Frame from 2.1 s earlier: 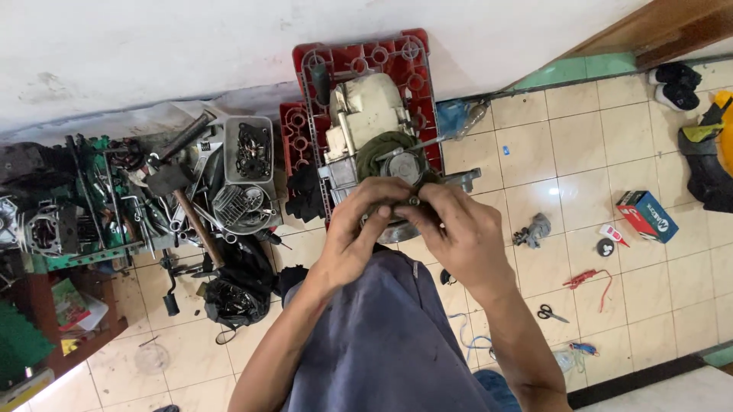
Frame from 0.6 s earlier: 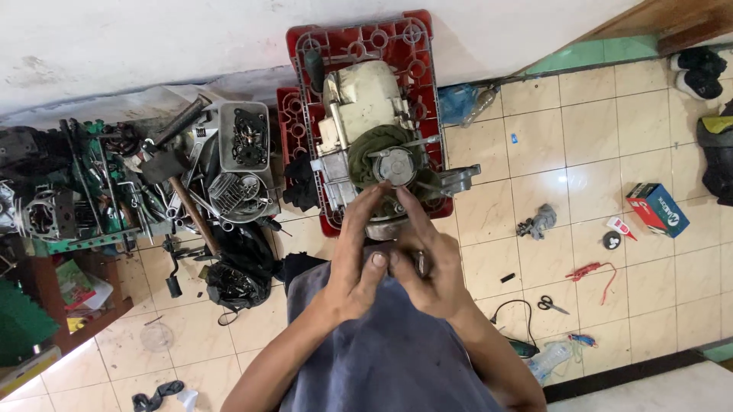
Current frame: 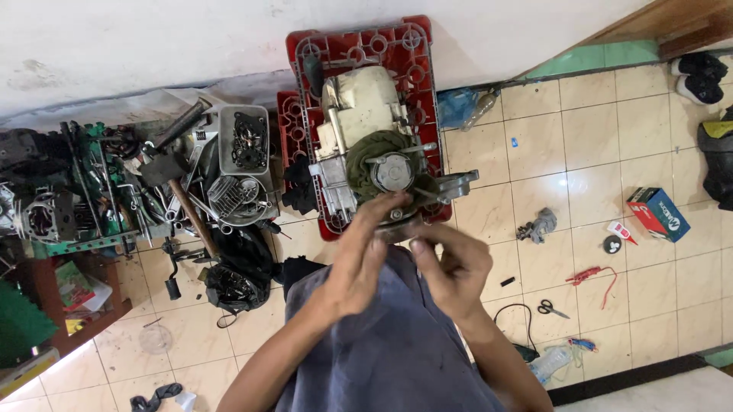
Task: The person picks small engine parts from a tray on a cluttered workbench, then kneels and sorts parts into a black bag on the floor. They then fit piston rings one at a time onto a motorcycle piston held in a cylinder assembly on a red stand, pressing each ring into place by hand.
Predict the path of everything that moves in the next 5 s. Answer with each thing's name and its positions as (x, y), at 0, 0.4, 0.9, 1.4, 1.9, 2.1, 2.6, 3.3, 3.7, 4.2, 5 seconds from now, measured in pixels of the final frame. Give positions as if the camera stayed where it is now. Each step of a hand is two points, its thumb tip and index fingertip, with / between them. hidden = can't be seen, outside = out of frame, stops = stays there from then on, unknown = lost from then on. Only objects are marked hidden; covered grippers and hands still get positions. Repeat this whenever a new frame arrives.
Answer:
small metal nut: (396, 214) (394, 213) (396, 215) (396, 216) (392, 213) (399, 211) (402, 209) (406, 207) (409, 202) (405, 209) (398, 212)
left hand: (386, 241)/(393, 195) (371, 209)/(380, 197) (361, 209)/(373, 199) (365, 208)/(375, 200) (372, 212)/(382, 196) (369, 215)/(382, 197) (374, 215)/(382, 205) (380, 213)/(390, 202) (381, 214)/(388, 202) (379, 212)/(388, 203) (374, 206)/(381, 197)
right hand: (420, 245)/(418, 225) (393, 221)/(419, 186) (396, 224)/(418, 183) (393, 227)/(417, 190) (389, 223)/(410, 185) (374, 212)/(404, 176) (389, 203)/(418, 178) (402, 209)/(427, 189) (397, 199)/(420, 195) (402, 214)/(405, 195) (393, 219)/(396, 198)

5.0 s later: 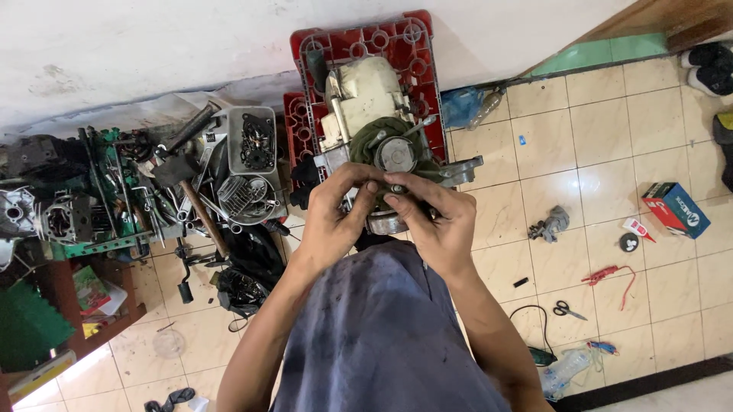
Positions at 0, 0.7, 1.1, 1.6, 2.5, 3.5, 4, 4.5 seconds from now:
small metal nut: hidden hidden hidden hidden hidden hidden (300, 255) (377, 195)
left hand: (373, 185)/(379, 176) (371, 185)/(379, 173) (372, 191)/(377, 179) (341, 228)/(347, 218) (263, 204)/(257, 213) (273, 208)/(265, 219) (306, 264)/(296, 245) (382, 208)/(370, 183)
right hand: (391, 196)/(394, 175) (394, 190)/(397, 170) (386, 184)/(404, 179) (384, 188)/(402, 176) (455, 254)/(460, 254) (351, 240)/(358, 233) (310, 262)/(310, 244) (390, 199)/(401, 174)

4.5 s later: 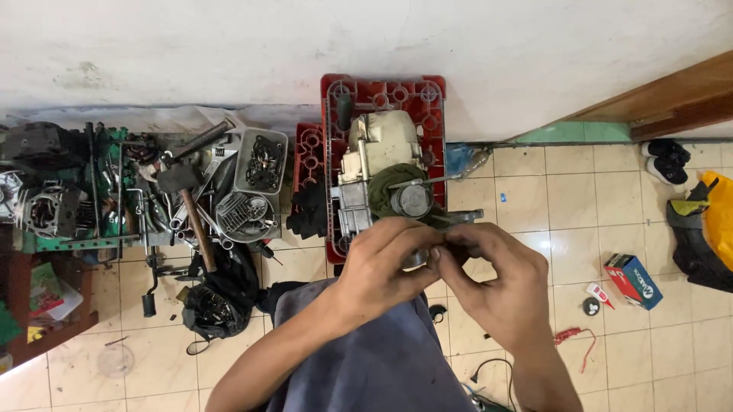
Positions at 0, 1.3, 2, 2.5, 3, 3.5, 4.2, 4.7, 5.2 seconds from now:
small metal nut: (436, 246) (431, 230) (429, 215) (427, 230) (439, 224) stops
left hand: (438, 258)/(436, 236) (421, 233)/(432, 225) (427, 221)/(431, 202) (421, 233)/(432, 219) (430, 230)/(443, 216) (433, 231)/(444, 215) (431, 214)/(449, 219) (428, 214)/(450, 209) (433, 233)/(447, 221)
right hand: (445, 251)/(461, 231) (438, 245)/(436, 222) (441, 238)/(436, 222) (440, 243)/(445, 223) (428, 246)/(461, 224) (450, 234)/(445, 214) (432, 233)/(448, 216) (445, 236)/(437, 214) (449, 224)/(454, 216)

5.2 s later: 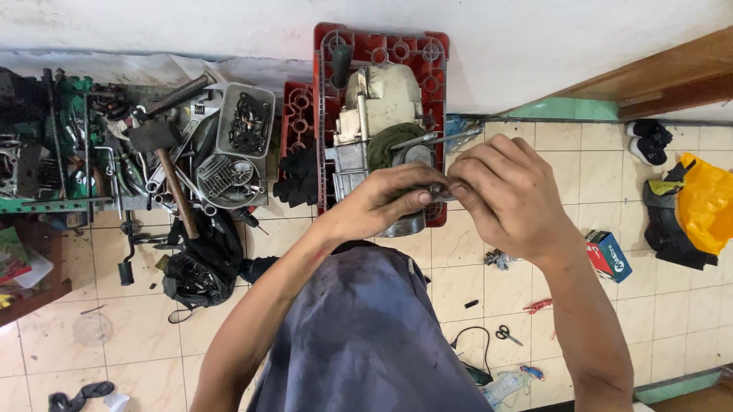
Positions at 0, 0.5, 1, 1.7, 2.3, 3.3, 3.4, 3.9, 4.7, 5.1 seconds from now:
small metal nut: (438, 189) hidden hidden hidden (423, 187) (424, 186) (424, 186) (421, 182) (420, 181) hidden
left hand: (430, 199)/(445, 187) (428, 196)/(434, 175) (422, 193)/(428, 170) (417, 192)/(419, 169) (412, 201)/(415, 178) (420, 190)/(437, 179) (416, 183)/(438, 179) (412, 168)/(433, 166) (408, 167)/(428, 167) (415, 170)/(431, 170)
right hand: (449, 189)/(455, 181) (456, 199)/(438, 184) (445, 185)/(447, 176) (417, 188)/(435, 165) (443, 197)/(439, 180) (453, 194)/(435, 177) (448, 200)/(429, 169) (447, 190)/(423, 168) (436, 194)/(421, 168) (423, 194)/(435, 176)

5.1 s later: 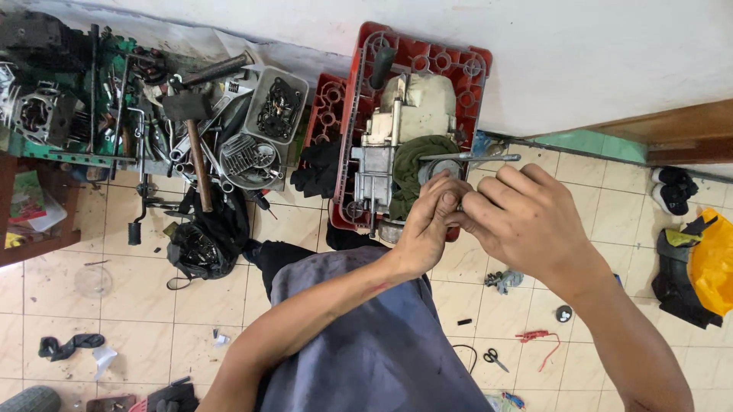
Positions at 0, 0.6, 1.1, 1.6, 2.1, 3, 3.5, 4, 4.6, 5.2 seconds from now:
left hand: (455, 195)/(469, 197) (454, 197)/(468, 193) (454, 212)/(463, 199) (463, 215)/(470, 196) (455, 205)/(473, 198) (472, 215)/(477, 195) (457, 218)/(467, 192) (452, 210)/(457, 192) (477, 218)/(480, 201) (455, 218)/(462, 202)
right hand: (460, 222)/(476, 205) (463, 216)/(461, 200) (493, 207)/(472, 194) (494, 203)/(510, 207) (474, 217)/(473, 194) (501, 183)/(520, 179) (491, 212)/(472, 195) (485, 225)/(468, 201) (520, 201)/(524, 205) (476, 222)/(481, 198)

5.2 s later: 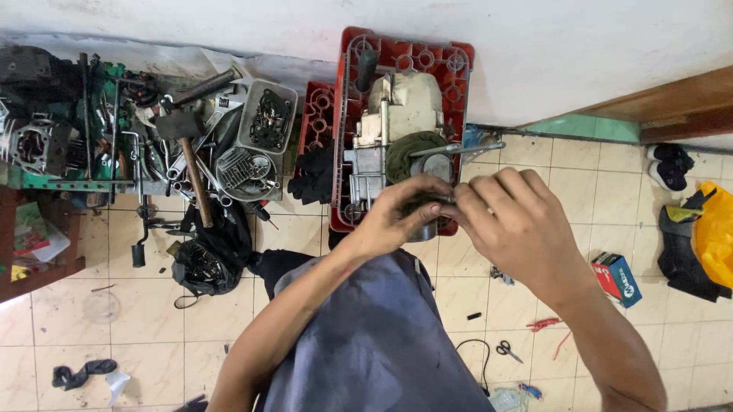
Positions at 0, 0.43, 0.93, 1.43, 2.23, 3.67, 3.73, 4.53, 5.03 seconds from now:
left hand: (440, 211)/(447, 195) (444, 205)/(451, 190) (440, 205)/(446, 190) (438, 198)/(450, 202) (431, 187)/(447, 177) (435, 195)/(453, 188) (434, 196)/(452, 188) (435, 193)/(454, 195) (441, 208)/(449, 193)
right hand: (460, 213)/(462, 189) (485, 217)/(452, 197) (476, 224)/(449, 201) (476, 216)/(451, 194) (471, 216)/(436, 190) (450, 226)/(441, 196) (454, 220)/(441, 190) (447, 214)/(457, 189) (449, 223)/(454, 186)

